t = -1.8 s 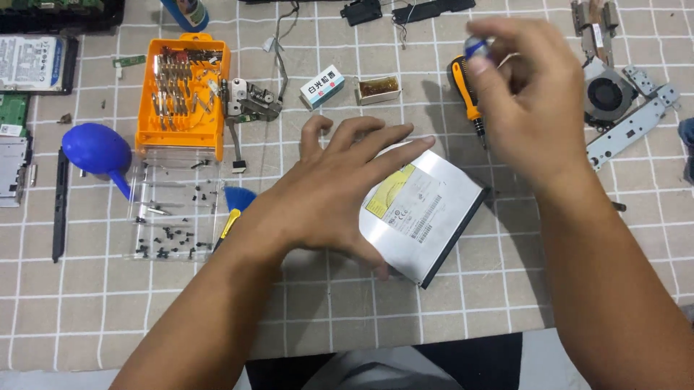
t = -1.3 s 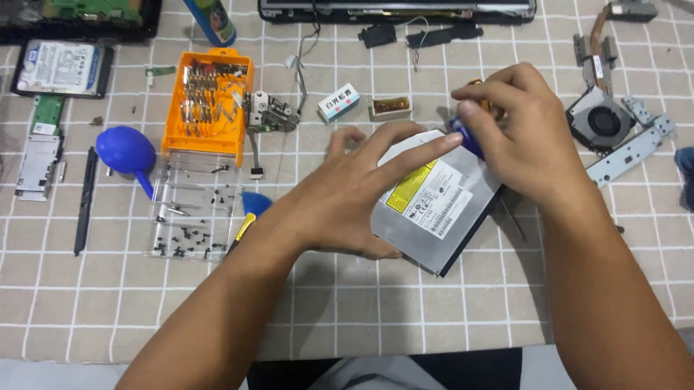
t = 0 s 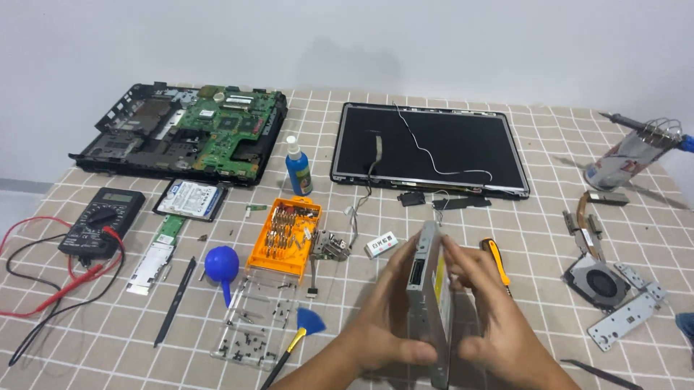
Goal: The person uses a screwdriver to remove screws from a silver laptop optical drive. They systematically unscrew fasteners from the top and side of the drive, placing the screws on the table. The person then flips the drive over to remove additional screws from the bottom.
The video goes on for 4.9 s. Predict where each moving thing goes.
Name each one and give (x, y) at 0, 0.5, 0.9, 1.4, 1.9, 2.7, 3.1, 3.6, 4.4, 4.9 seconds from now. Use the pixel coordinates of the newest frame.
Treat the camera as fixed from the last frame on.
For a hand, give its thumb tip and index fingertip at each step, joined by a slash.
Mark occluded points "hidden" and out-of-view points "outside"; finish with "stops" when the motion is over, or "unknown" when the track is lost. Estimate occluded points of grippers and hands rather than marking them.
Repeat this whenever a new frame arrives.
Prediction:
silver laptop optical drive: (432, 303) (431, 296) (437, 309) (467, 340) (478, 360) (430, 333) (455, 317) (447, 308) stops
blue and grey screwdriver: (505, 311) (505, 311) (505, 311) (502, 308) (506, 299) (588, 258) (612, 264) (617, 277) stops
left hand: (430, 350)/(425, 233) (441, 353)/(423, 241) (444, 375)/(429, 247) outside/(460, 276) outside/(485, 307) outside/(417, 283) (458, 358)/(472, 298) (459, 348)/(470, 295) stops
right hand: (471, 350)/(446, 239) (435, 367)/(435, 247) (441, 381)/(440, 250) (475, 278)/(481, 259) (497, 269)/(485, 239) (631, 235)/(655, 215) (660, 257)/outside (669, 282)/outside (661, 274)/outside (656, 270)/outside

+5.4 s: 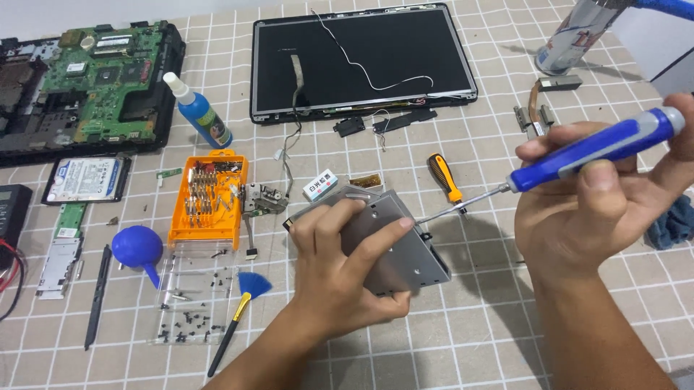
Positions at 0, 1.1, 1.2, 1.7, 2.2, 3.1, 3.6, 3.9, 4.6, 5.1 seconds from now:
blue and grey screwdriver: (550, 169) (555, 173) (556, 178) (548, 177) (544, 173) (529, 161) (530, 163) (525, 162) (531, 164) (537, 166)
left hand: (407, 278)/(403, 223) (403, 278)/(407, 223) (404, 278)/(410, 225) (399, 270)/(387, 210) (408, 268)/(392, 215) (404, 281)/(392, 214) (401, 274)/(401, 220) (399, 279)/(393, 219) (400, 278)/(398, 221) (401, 281)/(401, 226)
right hand: (596, 160)/(678, 107) (616, 149)/(679, 127) (628, 157)/(689, 128) (617, 163)/(660, 126) (611, 151)/(637, 140) (581, 139)/(635, 98) (583, 138)/(635, 96) (577, 139)/(626, 98) (591, 150)/(652, 100) (603, 153)/(656, 96)

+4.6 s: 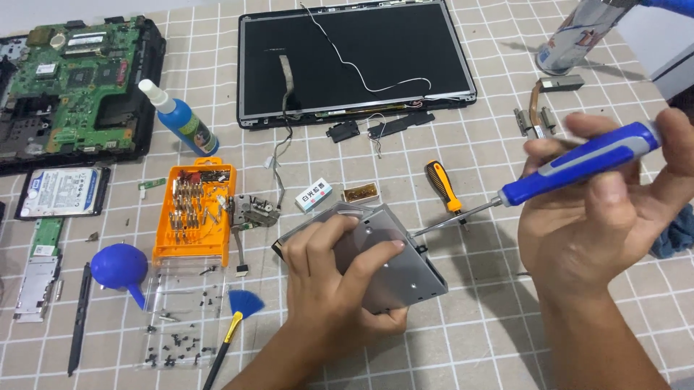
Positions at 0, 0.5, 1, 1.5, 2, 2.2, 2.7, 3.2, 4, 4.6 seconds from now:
silver laptop optical drive: (374, 260) (377, 261) (379, 264) (391, 282) (385, 281) (392, 285) (362, 294) (365, 313) (375, 344) (391, 354)
blue and grey screwdriver: (536, 184) (541, 184) (548, 189) (514, 175) (472, 178) (474, 178) (439, 189) (437, 189) (419, 203) (444, 209)
left hand: (397, 299)/(395, 244) (398, 302)/(398, 249) (397, 298)/(402, 250) (418, 329)/(411, 248) (417, 327)/(395, 239) (424, 332)/(395, 233) (418, 324)/(403, 282) (399, 291)/(386, 242) (420, 314)/(378, 274) (434, 336)/(384, 295)
right hand: (600, 173)/(668, 122) (613, 175)/(671, 114) (651, 150)/(678, 111) (562, 134)/(589, 96) (510, 145)/(519, 109) (517, 138)/(510, 115) (466, 159)/(464, 129) (450, 165)/(458, 129) (421, 193)/(433, 136) (467, 175)/(469, 126)

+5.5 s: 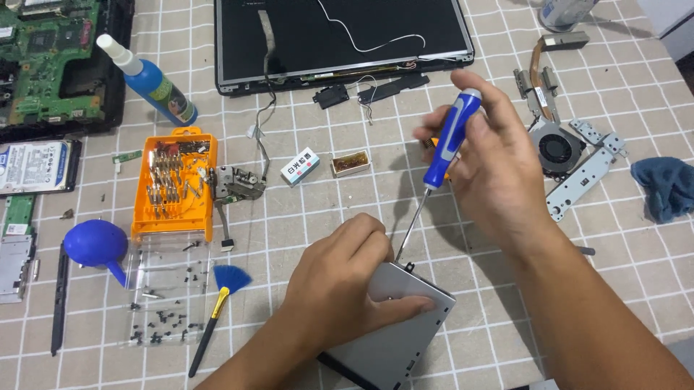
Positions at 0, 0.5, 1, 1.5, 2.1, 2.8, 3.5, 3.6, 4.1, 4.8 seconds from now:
silver laptop optical drive: (382, 325) (383, 325) (383, 325) (383, 325) (382, 322) (365, 322) (365, 322) (365, 322) (366, 324) (375, 322)
blue and grey screwdriver: (438, 171) (437, 171) (430, 171) (432, 170) (431, 170) (431, 148) (425, 151) (427, 149) (447, 142) (469, 157)
tiny silver screw: hidden hidden hidden hidden hidden (364, 210) (348, 207) (347, 202) stops
left hand: (428, 307)/(378, 266) (426, 308)/(381, 266) (430, 307)/(388, 263) (429, 306)/(389, 261) (426, 303)/(393, 253) (393, 251)/(366, 245) (346, 209)/(344, 201) (341, 206)/(341, 191) (404, 338)/(394, 249) (411, 301)/(390, 257)
right hand: (471, 114)/(455, 78) (468, 125)/(473, 64) (455, 122)/(442, 87) (441, 131)/(445, 89) (443, 132)/(443, 96) (456, 121)/(480, 89) (450, 123)/(476, 95) (454, 121)/(479, 92) (477, 108)/(503, 76) (495, 107)/(524, 56)

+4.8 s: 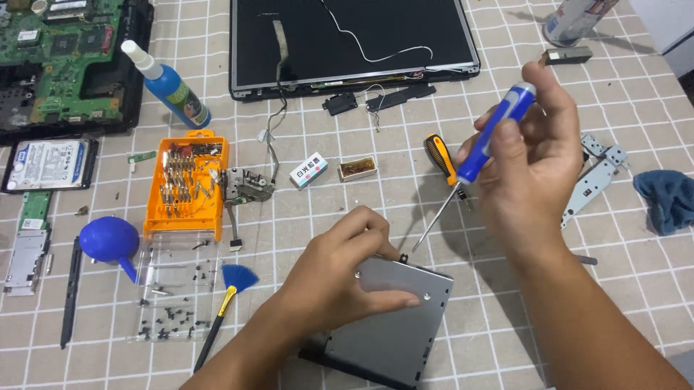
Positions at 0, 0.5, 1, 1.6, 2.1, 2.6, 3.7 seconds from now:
silver laptop optical drive: (380, 323) (387, 327) (404, 312) (410, 284) (389, 315) (428, 286) (404, 290)
blue and grey screwdriver: (474, 165) (472, 176) (495, 164) (544, 201) (552, 188) (523, 159) (535, 175)
left hand: (415, 304)/(395, 259) (423, 319)/(392, 270) (422, 320)/(384, 315) (413, 298)/(394, 276) (416, 342)/(363, 291) (427, 321)/(417, 328) (397, 254)/(376, 246)
right hand: (500, 117)/(528, 70) (501, 129)/(521, 79) (545, 120)/(559, 68) (596, 154)/(589, 145) (646, 159)/(648, 110) (571, 114)/(530, 109) (625, 138)/(629, 95)

